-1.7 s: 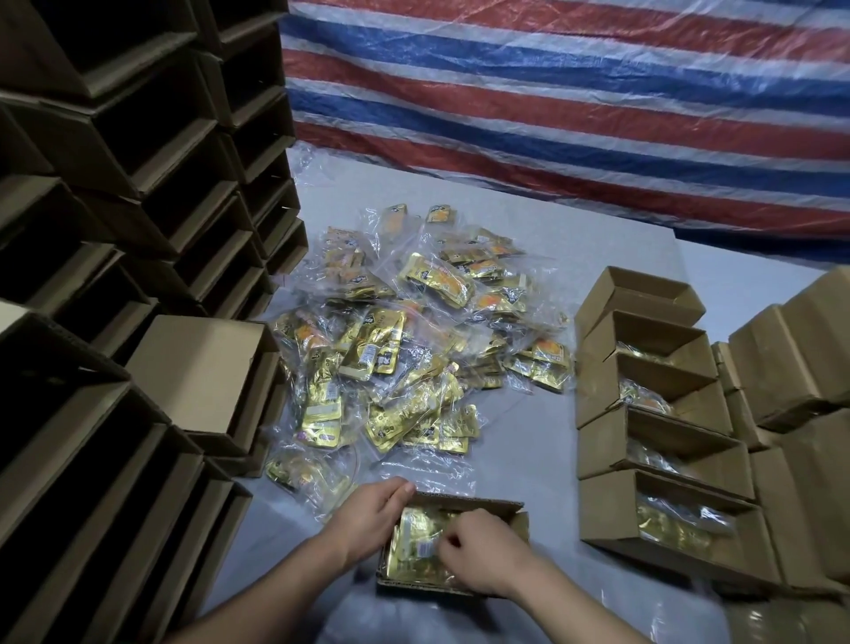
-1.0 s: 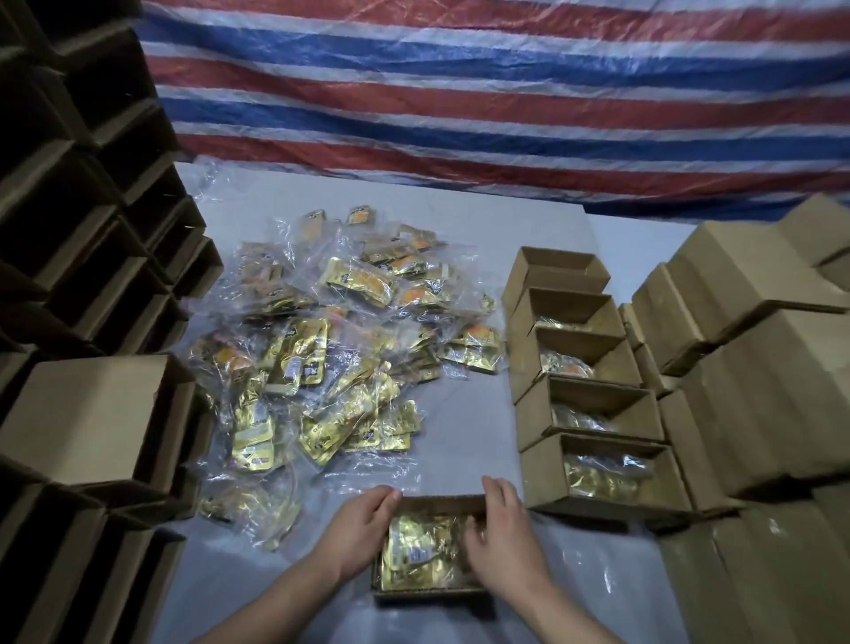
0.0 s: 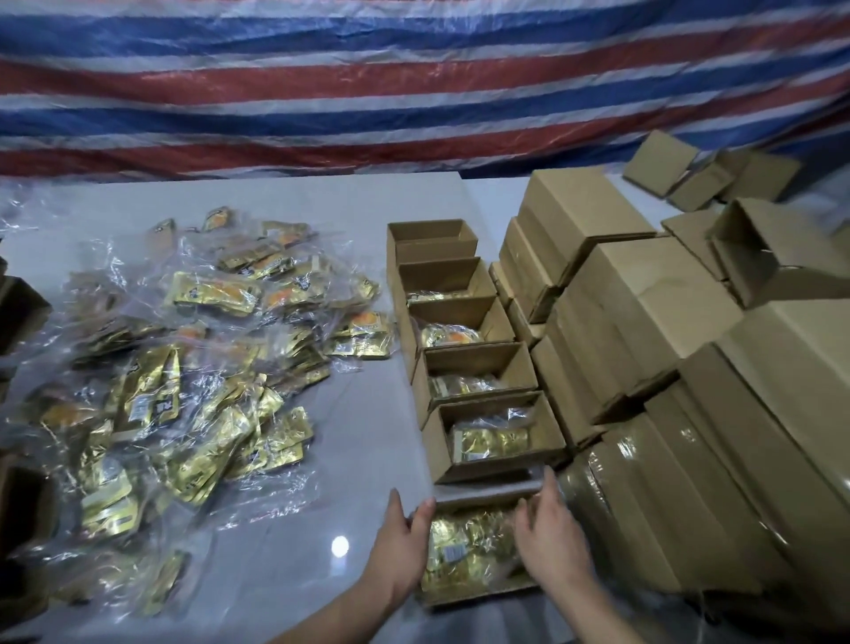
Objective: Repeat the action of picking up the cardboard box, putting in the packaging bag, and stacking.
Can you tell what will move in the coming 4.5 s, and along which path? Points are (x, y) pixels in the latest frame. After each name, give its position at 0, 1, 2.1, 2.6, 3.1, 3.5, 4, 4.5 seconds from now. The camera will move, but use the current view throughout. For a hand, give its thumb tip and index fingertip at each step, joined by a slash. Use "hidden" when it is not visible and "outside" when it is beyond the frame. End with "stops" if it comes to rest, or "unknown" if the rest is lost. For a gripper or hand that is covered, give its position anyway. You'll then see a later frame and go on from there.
open cardboard box: (481, 547) (520, 498) (478, 498) stops
clear bag of gold packets: (471, 548) (515, 503) (478, 503) stops
left hand: (428, 494)/(392, 483) (466, 452)/(446, 455) (191, 454)/(204, 447) outside unknown
right hand: (520, 500)/(549, 462) (562, 453)/(566, 429) (318, 443)/(317, 431) (87, 376)/(77, 370) outside outside outside outside

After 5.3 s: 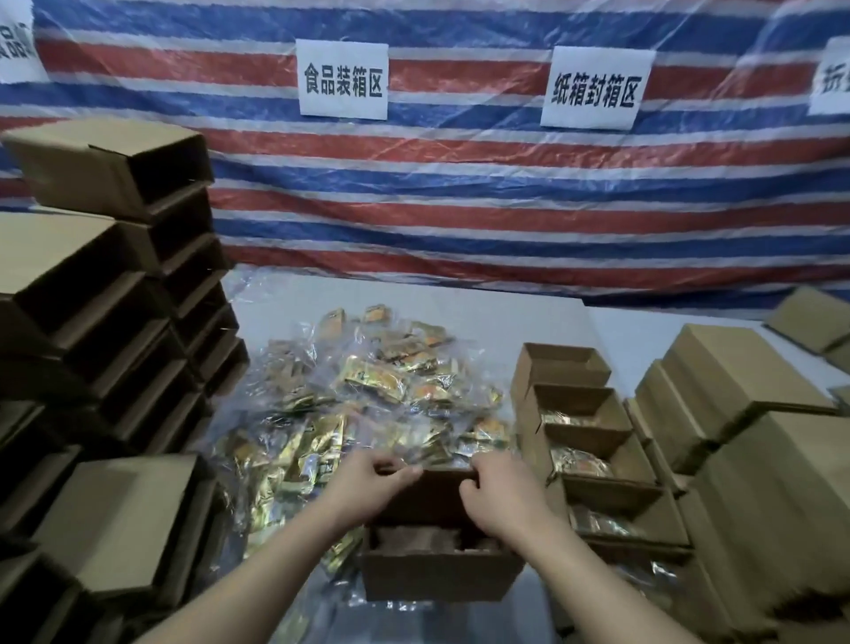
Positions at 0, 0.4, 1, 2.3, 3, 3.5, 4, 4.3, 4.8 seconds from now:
open cardboard box: (438, 534) (409, 634) outside outside outside outside outside outside outside
clear bag of gold packets: (319, 449) (319, 449) (319, 449) (307, 464) (321, 478) (417, 483) (420, 600) outside outside
left hand: (420, 470)/(412, 484) (392, 566)/(388, 576) (375, 596)/(365, 605) (349, 609)/(340, 617) (349, 606)/(338, 614) (351, 605)/(339, 618) (365, 604)/(354, 615) (352, 604)/(360, 614) (343, 593)/(351, 618)
right hand: (466, 478)/(474, 486) (439, 574)/(439, 579) (423, 611)/(422, 606) (348, 458)/(287, 431) (337, 491)/(322, 455) (407, 450)/(388, 474) (393, 607)/(399, 567) outside outside

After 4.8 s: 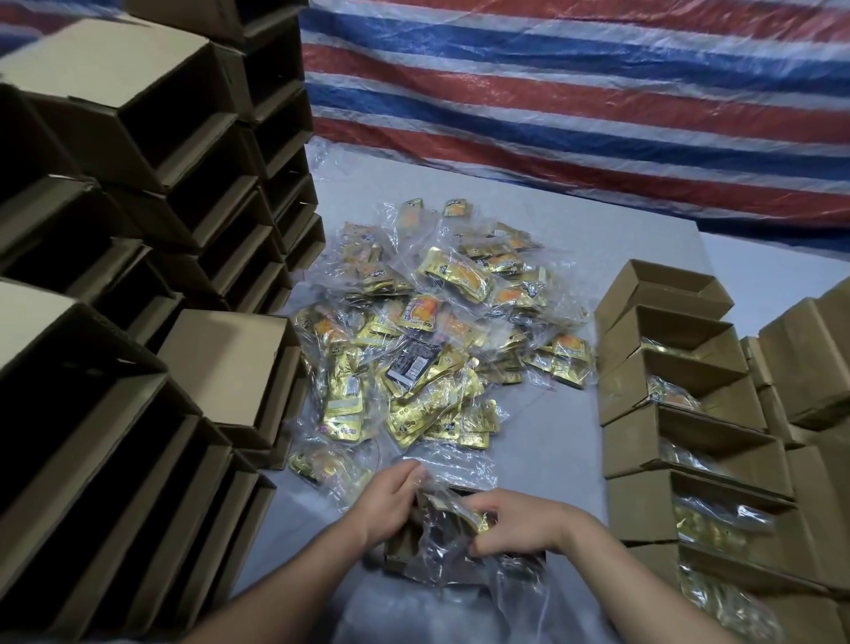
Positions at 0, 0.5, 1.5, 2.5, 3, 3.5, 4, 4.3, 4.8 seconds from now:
open cardboard box: (462, 544) (463, 541) (465, 545) (468, 539) (462, 521) (465, 511) (464, 494) (466, 512) (454, 528)
clear bag of gold packets: (454, 534) (438, 547) (440, 543) (453, 536) stops
clear bag of gold and orange packets: (454, 275) (454, 275) (454, 275) (454, 275) (454, 275) (449, 268) (443, 279) (459, 268) (543, 341)
left hand: (422, 467)/(427, 488) (428, 471)/(424, 494) (432, 472)/(426, 497) (427, 470)/(428, 497) (415, 460)/(420, 483) (417, 455)/(417, 480) (418, 458)/(422, 471) (416, 462)/(420, 483) (417, 460)/(421, 485)
right hand: (469, 550)/(442, 526) (448, 564)/(437, 529) (429, 556)/(436, 570) (491, 410)/(491, 386) (455, 310)/(477, 267) (436, 294)/(463, 248) (426, 311)/(457, 284) (435, 295)/(460, 270) (558, 302)/(525, 309)

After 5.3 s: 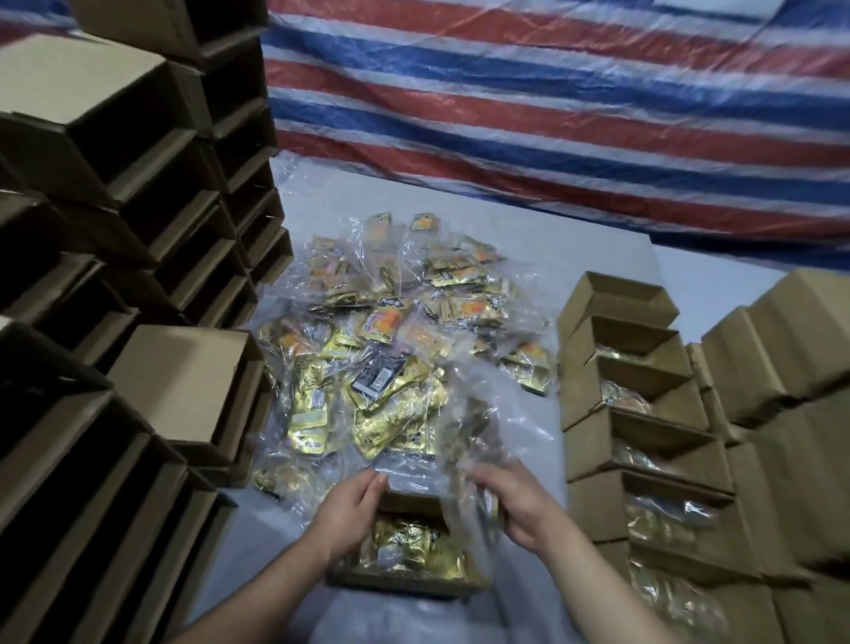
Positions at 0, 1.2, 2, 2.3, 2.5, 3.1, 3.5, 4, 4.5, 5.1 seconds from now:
open cardboard box: (412, 547) (422, 551) (425, 552) (423, 550) (423, 551) (427, 551) (432, 559) (489, 621) outside outside
clear bag of gold and orange packets: (475, 458) (398, 547) (407, 547) (408, 546) (413, 546) (427, 550) (431, 560) (482, 614) outside outside
left hand: (383, 475)/(385, 500) (389, 484)/(388, 508) (389, 484)/(386, 509) (389, 485)/(389, 508) (390, 485)/(392, 508) (390, 485)/(399, 494) (394, 487)/(393, 511) (448, 533)/(443, 547) (550, 615)/(508, 593) (649, 625)/(583, 584)
right hand: (450, 481)/(450, 467) (395, 577)/(392, 528) (399, 550)/(411, 555) (401, 544)/(403, 561) (392, 545)/(400, 556) (476, 522)/(482, 512) (483, 524)/(493, 529) (539, 593)/(550, 603) outside outside

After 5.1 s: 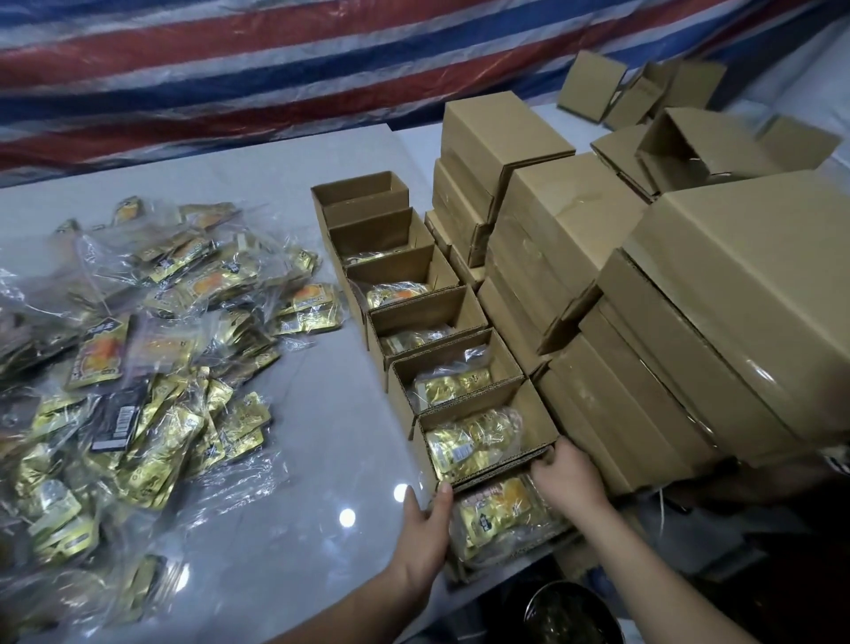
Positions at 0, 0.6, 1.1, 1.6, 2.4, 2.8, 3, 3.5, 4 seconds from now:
open cardboard box: (507, 515) (513, 516) (479, 499) hidden hidden hidden hidden hidden hidden
open cardboard box: outside outside outside outside outside outside outside outside (100, 135)
left hand: (445, 480)/(405, 477) (446, 476)/(445, 477) (286, 435)/(298, 430) outside outside outside outside unknown
right hand: (538, 465)/(543, 463) (550, 461)/(562, 446) (428, 420)/(435, 404) (122, 386)/(103, 387) outside outside outside outside outside

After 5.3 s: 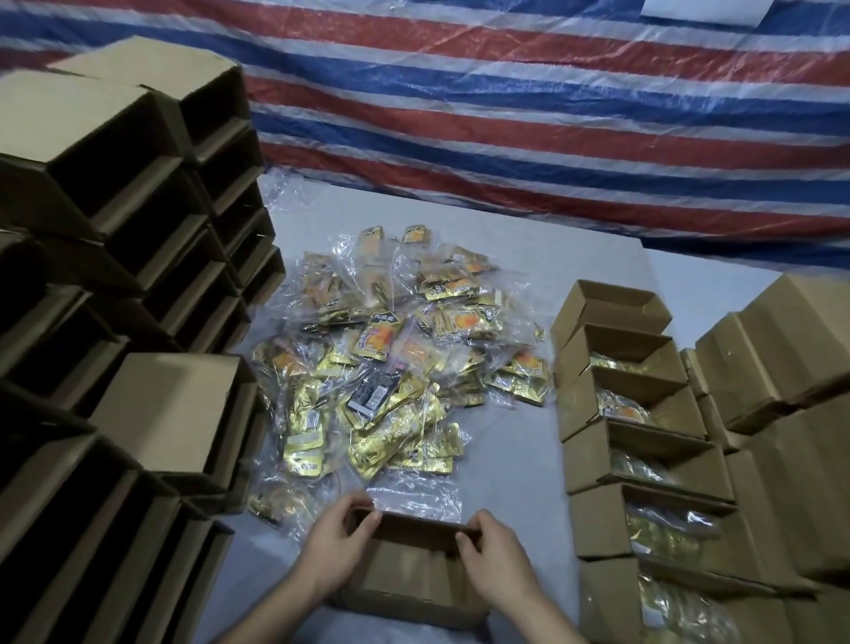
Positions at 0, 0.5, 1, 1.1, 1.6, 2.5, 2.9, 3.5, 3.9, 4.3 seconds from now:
open cardboard box: (412, 568) (416, 575) (422, 574) (422, 573) (423, 575) (413, 580) (414, 590) stops
clear bag of gold packets with black label: (373, 393) (373, 393) (373, 407) (371, 411) (377, 412) (471, 512) (411, 570) (391, 583) (397, 592) (393, 593)
left hand: (378, 515)/(376, 506) (374, 527)/(371, 526) (374, 524)/(369, 524) (374, 525)/(369, 525) (376, 525)/(370, 523) (375, 517)/(379, 523) (377, 521)/(380, 530) (370, 520)/(380, 536) stops
right hand: (458, 531)/(470, 541) (453, 480)/(451, 461) (388, 415)/(348, 380) (391, 416)/(349, 381) (391, 414)/(366, 384) (452, 497)/(449, 494) (413, 604)/(391, 545) (408, 602)/(402, 563) (396, 606)/(400, 585) (388, 586)/(398, 586)

